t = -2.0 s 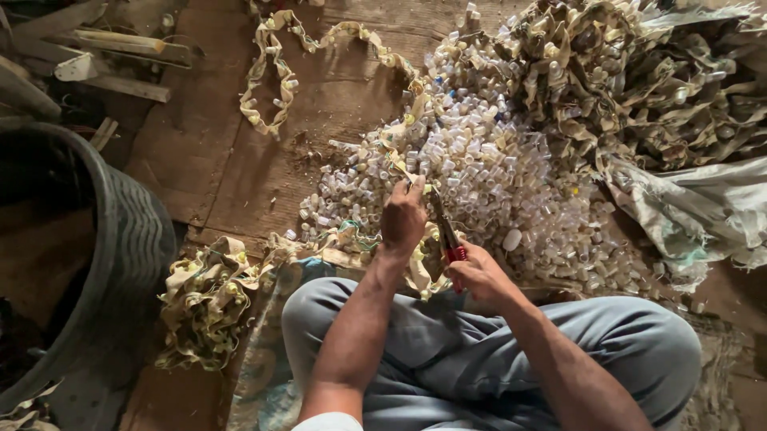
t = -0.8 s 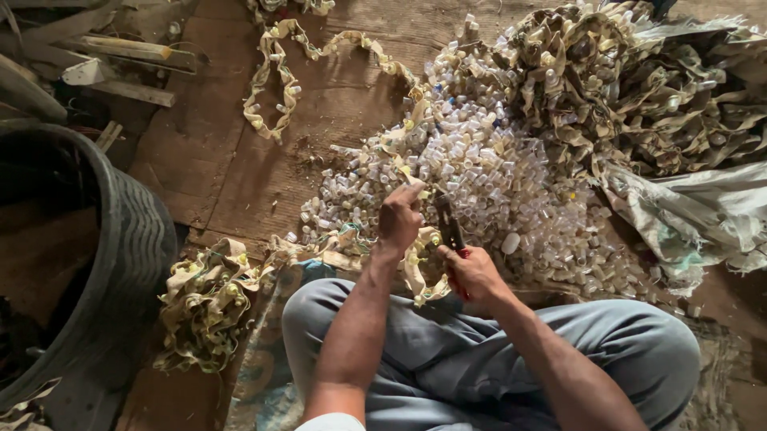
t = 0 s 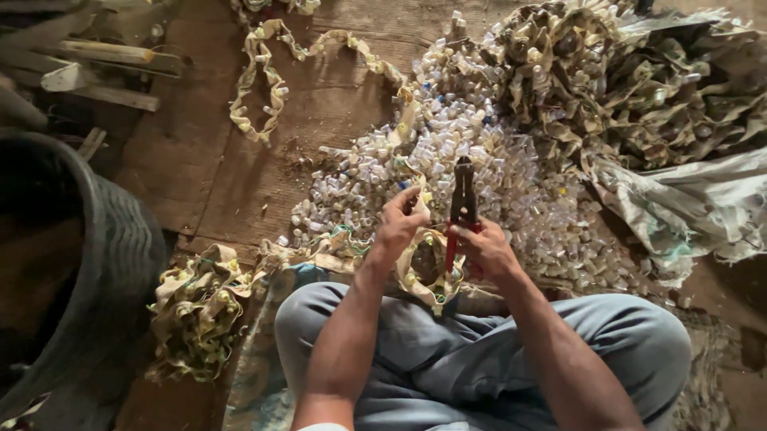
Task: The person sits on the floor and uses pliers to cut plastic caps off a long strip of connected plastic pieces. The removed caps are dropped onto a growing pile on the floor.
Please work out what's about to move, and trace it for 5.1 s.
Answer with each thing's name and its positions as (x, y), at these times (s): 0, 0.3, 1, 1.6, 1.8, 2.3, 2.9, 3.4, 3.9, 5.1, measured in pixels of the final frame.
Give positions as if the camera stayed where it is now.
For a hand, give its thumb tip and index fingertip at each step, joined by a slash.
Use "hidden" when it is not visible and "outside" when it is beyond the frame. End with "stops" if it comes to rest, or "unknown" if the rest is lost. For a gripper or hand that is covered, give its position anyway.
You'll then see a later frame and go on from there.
red-handled pliers: (463, 215) (468, 213) (449, 234) (452, 229) (452, 229) (462, 227) (453, 233) (473, 217) (459, 215) (440, 238)
long beige strip with plastic caps: (422, 194) (424, 195) (411, 186) (414, 187) (416, 187) (413, 187) (401, 185) (417, 181) (415, 180) (409, 182)
left hand: (426, 216)/(423, 189) (424, 212)/(421, 192) (402, 193)/(403, 185) (411, 194)/(408, 188) (414, 196)/(412, 190) (410, 194)/(408, 188) (399, 192)/(403, 195) (417, 195)/(418, 197) (417, 193)/(418, 196) (410, 188)/(404, 201)
right hand: (455, 228)/(454, 229) (460, 228)/(459, 224) (452, 253)/(444, 246) (464, 249)/(459, 218) (461, 247)/(459, 216) (447, 235)/(448, 244) (444, 242)/(444, 248) (461, 247)/(450, 234) (452, 259)/(438, 232) (446, 268)/(437, 256)

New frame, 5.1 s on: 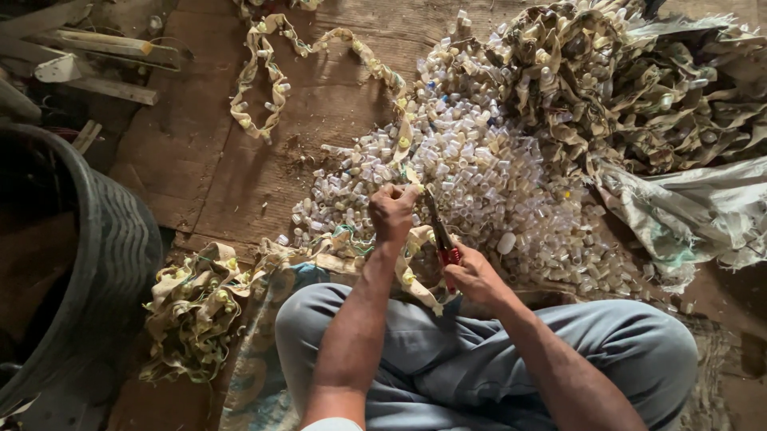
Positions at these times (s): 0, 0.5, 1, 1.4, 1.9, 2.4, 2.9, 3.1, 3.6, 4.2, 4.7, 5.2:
red-handled pliers: (442, 239) (442, 241) (443, 241) (450, 238) (464, 235) (490, 210) (470, 207) (505, 195) (469, 218) (446, 240) stops
long beige strip with plastic caps: (413, 182) (412, 183) (412, 185) (414, 183) (423, 186) (453, 219) (438, 209) (418, 186) (420, 195) (411, 188) stops
left hand: (414, 188)/(408, 201) (411, 188)/(405, 202) (421, 192)/(410, 209) (414, 188)/(411, 203) (415, 193)/(410, 204) (445, 239)/(446, 238) (449, 227)/(449, 211) (421, 214)/(424, 199) (422, 206)/(417, 191) (411, 198)/(406, 185) (413, 198)/(412, 184) (419, 199)/(420, 186)
right hand: (448, 270)/(439, 258) (446, 271)/(436, 239) (446, 264)/(438, 248) (440, 250)/(442, 257) (455, 238)/(456, 251) (470, 213)/(463, 208) (459, 225)/(459, 212) (488, 207)/(487, 196) (458, 234)/(459, 239) (446, 264)/(441, 255) stops

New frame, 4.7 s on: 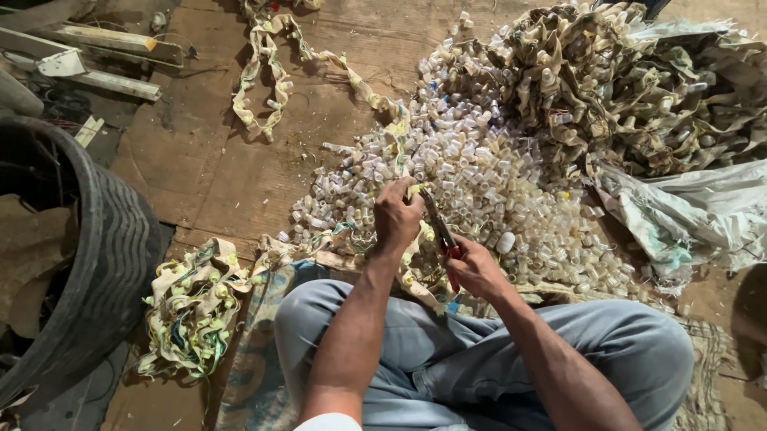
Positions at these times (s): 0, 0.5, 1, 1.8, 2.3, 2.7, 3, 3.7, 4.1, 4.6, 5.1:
red-handled pliers: (445, 237) (444, 237) (444, 237) (445, 237) (443, 235) (445, 236) (446, 236) (449, 235) (461, 235) (453, 230) (475, 214)
long beige strip with plastic caps: (412, 186) (412, 184) (414, 184) (414, 184) (413, 181) (415, 181) (418, 180) (421, 181) (413, 183) (413, 183) (443, 199)
left hand: (413, 193)/(412, 179) (419, 194)/(419, 182) (422, 194)/(422, 183) (418, 196)/(422, 186) (417, 188)/(417, 179) (420, 189)/(421, 181) (425, 196)/(428, 185) (420, 199)/(427, 179) (411, 197)/(401, 159) (416, 196)/(396, 164) (421, 219)/(441, 208)
right hand: (443, 257)/(437, 249) (444, 258)/(438, 248) (445, 259)/(441, 253) (447, 263)/(439, 248) (443, 261)/(441, 253) (448, 263)/(441, 255) (448, 261)/(439, 248) (439, 253)/(446, 254) (446, 236)/(454, 253) (444, 244)/(446, 250) (465, 215)/(460, 218)

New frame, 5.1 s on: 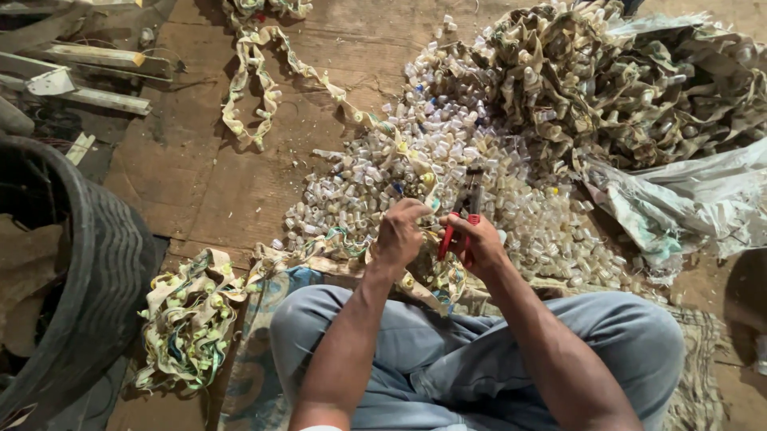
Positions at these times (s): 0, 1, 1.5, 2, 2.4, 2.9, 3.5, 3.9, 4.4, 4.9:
red-handled pliers: (464, 215) (457, 227) (452, 234) (441, 231) (438, 235) (430, 236) (429, 235) (430, 232) (439, 231) (436, 231)
long beige strip with plastic caps: (431, 201) (417, 195) (403, 191) (396, 186) stops
left hand: (411, 222)/(430, 210) (420, 210)/(412, 196) (404, 200)/(396, 182) (399, 195)/(389, 182) (401, 194)/(391, 180) (406, 199)/(400, 181) (407, 199)/(402, 183) (405, 199)/(402, 184) (401, 194)/(394, 181) (389, 186)/(388, 192)
right hand: (454, 217)/(449, 220) (444, 233)/(442, 226) (448, 258)/(436, 244) (443, 260)/(434, 248) (447, 269)/(437, 252) (439, 269)/(430, 252) (442, 269)/(428, 239) (440, 265)/(427, 239) (431, 242)/(436, 256) (432, 246)/(434, 253)

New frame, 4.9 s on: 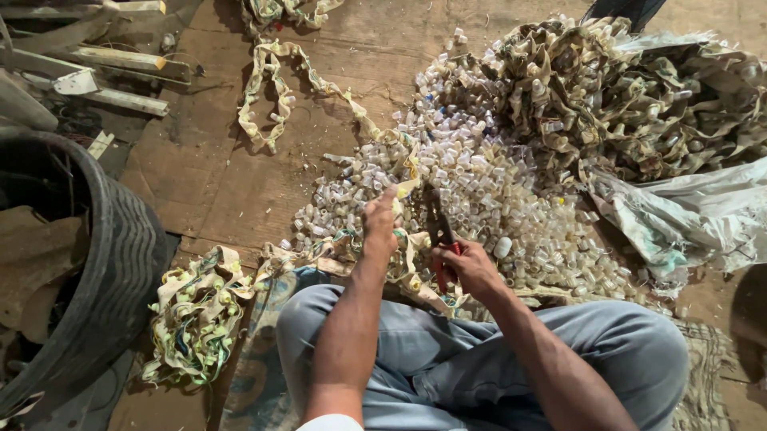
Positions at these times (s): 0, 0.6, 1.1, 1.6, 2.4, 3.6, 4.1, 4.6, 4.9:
red-handled pliers: (441, 235) (465, 194) (464, 187) (477, 186) (460, 221) (445, 237) (450, 228) (466, 210) (462, 200)
long beige strip with plastic caps: (406, 189) (431, 206) (428, 198) (429, 206) (403, 180) (408, 181) (401, 182) (420, 204) (429, 212)
left hand: (395, 190)/(394, 196) (427, 211)/(428, 205) (429, 223)/(432, 206) (438, 216)/(434, 209) (418, 195)/(413, 191) (416, 197)/(415, 196) (403, 188)/(406, 194) (422, 214)/(416, 197) (428, 225)/(426, 193)
right hand: (437, 250)/(439, 257) (444, 206)/(456, 200) (447, 210)/(456, 192) (457, 206)/(464, 196) (455, 234)/(454, 230) (435, 241)/(442, 252) (444, 238)/(444, 239) (452, 213)/(450, 209) (444, 212)/(447, 203)

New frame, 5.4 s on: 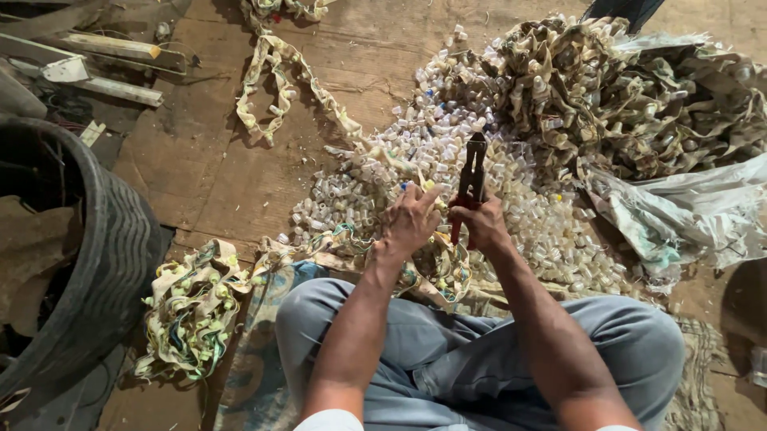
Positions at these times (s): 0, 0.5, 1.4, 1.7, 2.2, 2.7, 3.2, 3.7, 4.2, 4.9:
red-handled pliers: (471, 188) (475, 189) (461, 213) (481, 198) (462, 218) (444, 230) (443, 229) (451, 233) (458, 220) (470, 188)
long beige strip with plastic caps: (429, 194) (425, 192) (411, 180) (409, 181) (402, 176) (404, 178) (405, 179) (396, 172) (406, 179) (435, 206)
left hand: (434, 202)/(433, 184) (434, 210)/(430, 198) (428, 197)/(422, 196) (427, 196)/(420, 193) (414, 188)/(409, 186) (409, 187)/(408, 194) (407, 188)/(408, 200) (397, 183)/(397, 184) (403, 187)/(402, 193) (439, 218)/(433, 199)
right hand: (454, 209)/(460, 198) (457, 209)/(465, 194) (451, 224)/(452, 219) (470, 208)/(469, 202) (454, 244)/(447, 235) (450, 256)/(448, 249) (444, 252)/(445, 248) (441, 228)/(448, 255) (448, 226)/(446, 230) (448, 202)/(458, 199)

